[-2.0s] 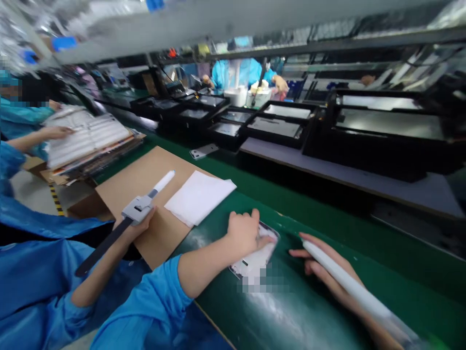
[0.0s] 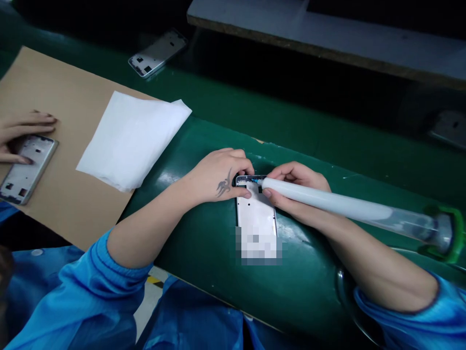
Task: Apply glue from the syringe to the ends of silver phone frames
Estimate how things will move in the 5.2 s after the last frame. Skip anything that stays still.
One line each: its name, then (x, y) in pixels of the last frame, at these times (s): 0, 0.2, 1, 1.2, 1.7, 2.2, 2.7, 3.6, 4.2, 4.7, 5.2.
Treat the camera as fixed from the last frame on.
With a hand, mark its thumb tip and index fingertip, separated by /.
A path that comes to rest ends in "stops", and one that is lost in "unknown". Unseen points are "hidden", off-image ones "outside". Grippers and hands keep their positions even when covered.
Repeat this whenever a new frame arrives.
white glue syringe with green clamp: (357, 209) (356, 208) (360, 206) (360, 206) (360, 206) (364, 205) (362, 204) (360, 205) (357, 220) (319, 181) (303, 201)
silver phone frame: (256, 217) (256, 217) (257, 215) (258, 214) (259, 214) (259, 214) (258, 214) (258, 214) (252, 201) (294, 151) (369, 111)
silver phone frame: (157, 53) (157, 53) (157, 53) (157, 53) (157, 53) (157, 53) (157, 53) (157, 53) (157, 53) (157, 53) (241, 59)
left hand: (255, 196)/(250, 178) (256, 196)/(251, 178) (258, 198)/(253, 179) (259, 198)/(254, 178) (260, 198)/(253, 178) (258, 199)/(253, 178) (259, 198)/(253, 178) (260, 199)/(253, 179) (252, 177)/(252, 151) (237, 123)/(223, 94) (234, 86)/(197, 28)
right hand: (261, 189)/(269, 181) (263, 190)/(271, 183) (265, 191)/(274, 184) (265, 191)/(276, 184) (267, 191)/(277, 184) (267, 189)/(278, 183) (265, 187)/(278, 182) (263, 188)/(275, 181) (263, 202)/(268, 180) (290, 150)/(293, 132) (273, 181)/(270, 162)

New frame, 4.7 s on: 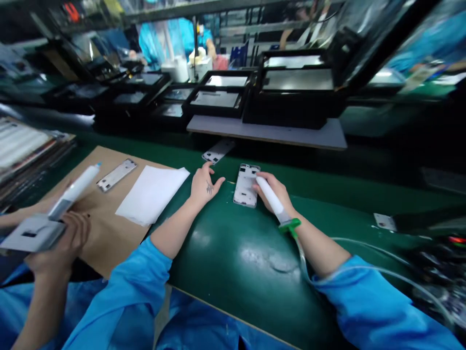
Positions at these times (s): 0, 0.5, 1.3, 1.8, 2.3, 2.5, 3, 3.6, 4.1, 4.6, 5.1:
white glue syringe with green clamp: (274, 201) (265, 214) (291, 240) (289, 205) (286, 210) (286, 209) (285, 209) (285, 208) (287, 207) stops
silver phone frame: (247, 185) (263, 166) stops
silver phone frame: (218, 151) (214, 147) (235, 226) (239, 231) stops
left hand: (221, 173)/(211, 159) (216, 156)/(195, 136) (239, 218)/(230, 199) (239, 222)/(232, 206) stops
right hand: (251, 184)/(252, 175) (243, 202)/(240, 192) (254, 221)/(249, 209) (244, 208)/(250, 205) (240, 208)/(246, 205) (239, 208)/(246, 204) (238, 209)/(246, 205) (239, 211)/(246, 207) stops

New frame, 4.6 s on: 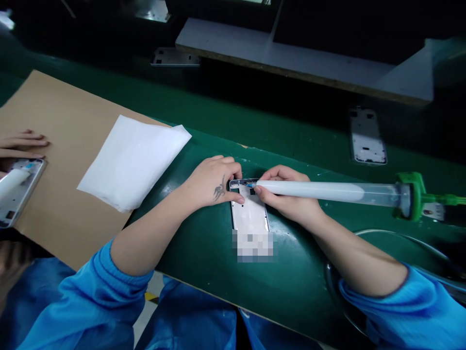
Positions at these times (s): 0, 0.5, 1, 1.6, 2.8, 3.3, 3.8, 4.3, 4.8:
white glue syringe with green clamp: (332, 192) (336, 190) (335, 192) (329, 192) (320, 176) (337, 161) (353, 165) (316, 237) (351, 201)
silver phone frame: (250, 219) (250, 219) (250, 218) (250, 218) (279, 145) (370, 129) stops
silver phone frame: (175, 57) (175, 57) (175, 57) (175, 57) (175, 57) (240, 41) (318, 120) (278, 226) (261, 225)
left hand: (250, 207)/(238, 182) (251, 208)/(238, 183) (251, 207)/(239, 183) (249, 207)/(238, 183) (234, 163)/(226, 157) (237, 64)/(198, 66) (250, 147)/(233, 94) (249, 190)/(236, 162) (261, 205)/(249, 181)
right hand: (253, 189)/(264, 186) (254, 188)/(265, 185) (253, 187)/(265, 184) (251, 186)/(261, 183) (292, 154)/(302, 136) (309, 137)/(303, 127) (353, 129)/(333, 125) (281, 205)/(279, 182) (275, 188)/(275, 185)

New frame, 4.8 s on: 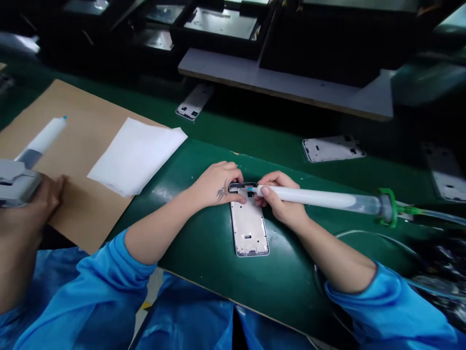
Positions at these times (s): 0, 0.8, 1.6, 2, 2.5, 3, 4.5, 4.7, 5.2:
white glue syringe with green clamp: (322, 199) (314, 205) (317, 206) stops
silver phone frame: (248, 220) (238, 211) (239, 211) (238, 211) (239, 209) (241, 209) (243, 210) stops
right hand: (261, 190)/(263, 188) (248, 193)/(255, 186) (247, 193)/(255, 189) (248, 195)/(257, 190) (250, 195)/(258, 191) (251, 195)/(260, 192) (250, 192)/(259, 188) stops

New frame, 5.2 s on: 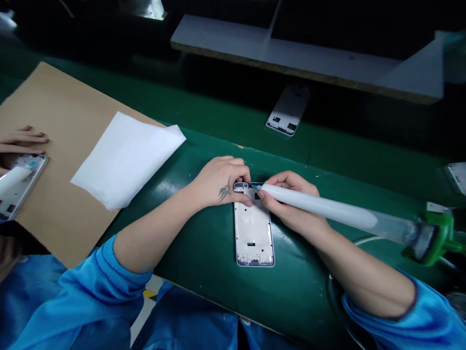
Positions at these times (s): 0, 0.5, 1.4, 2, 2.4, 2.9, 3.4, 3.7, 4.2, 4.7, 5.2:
white glue syringe with green clamp: (344, 214) (343, 214) (363, 218) (372, 183) (317, 130) (317, 202) (272, 238) (315, 232) (337, 197) (330, 207) (323, 207)
silver phone frame: (253, 225) (254, 226) (260, 227) (401, 166) outside stops
silver phone frame: (288, 109) (288, 109) (288, 109) (288, 109) (362, 106) (310, 173) (218, 243) (241, 232) (243, 237) (246, 228) (240, 230)
left hand: (258, 206)/(246, 186) (258, 205)/(246, 186) (259, 205)/(248, 180) (245, 172)/(244, 161) (240, 172)/(240, 162) (210, 160)/(216, 155) (230, 194)/(234, 183) (237, 195)/(233, 165) (250, 214)/(244, 181) (255, 209)/(241, 188) (253, 210)/(242, 188)
right hand: (256, 192)/(267, 189) (256, 195)/(267, 191) (268, 193)/(273, 182) (383, 166)/(419, 150) (312, 128)/(351, 118) (300, 183)/(319, 159) (257, 207)/(253, 196) (273, 197)/(268, 166) (263, 185)/(266, 183) (252, 195)/(259, 189) (250, 194)/(257, 188)

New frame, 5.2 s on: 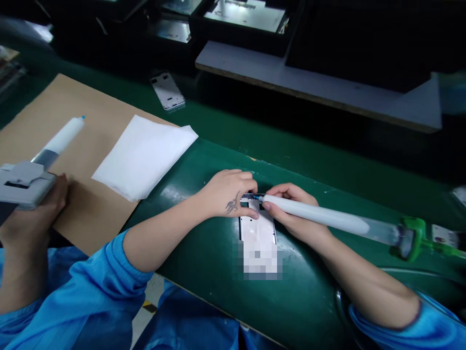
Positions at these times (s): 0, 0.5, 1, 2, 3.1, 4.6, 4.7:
white glue syringe with green clamp: (336, 220) (341, 221) (343, 220) (348, 217) (354, 216) (346, 217) (345, 217)

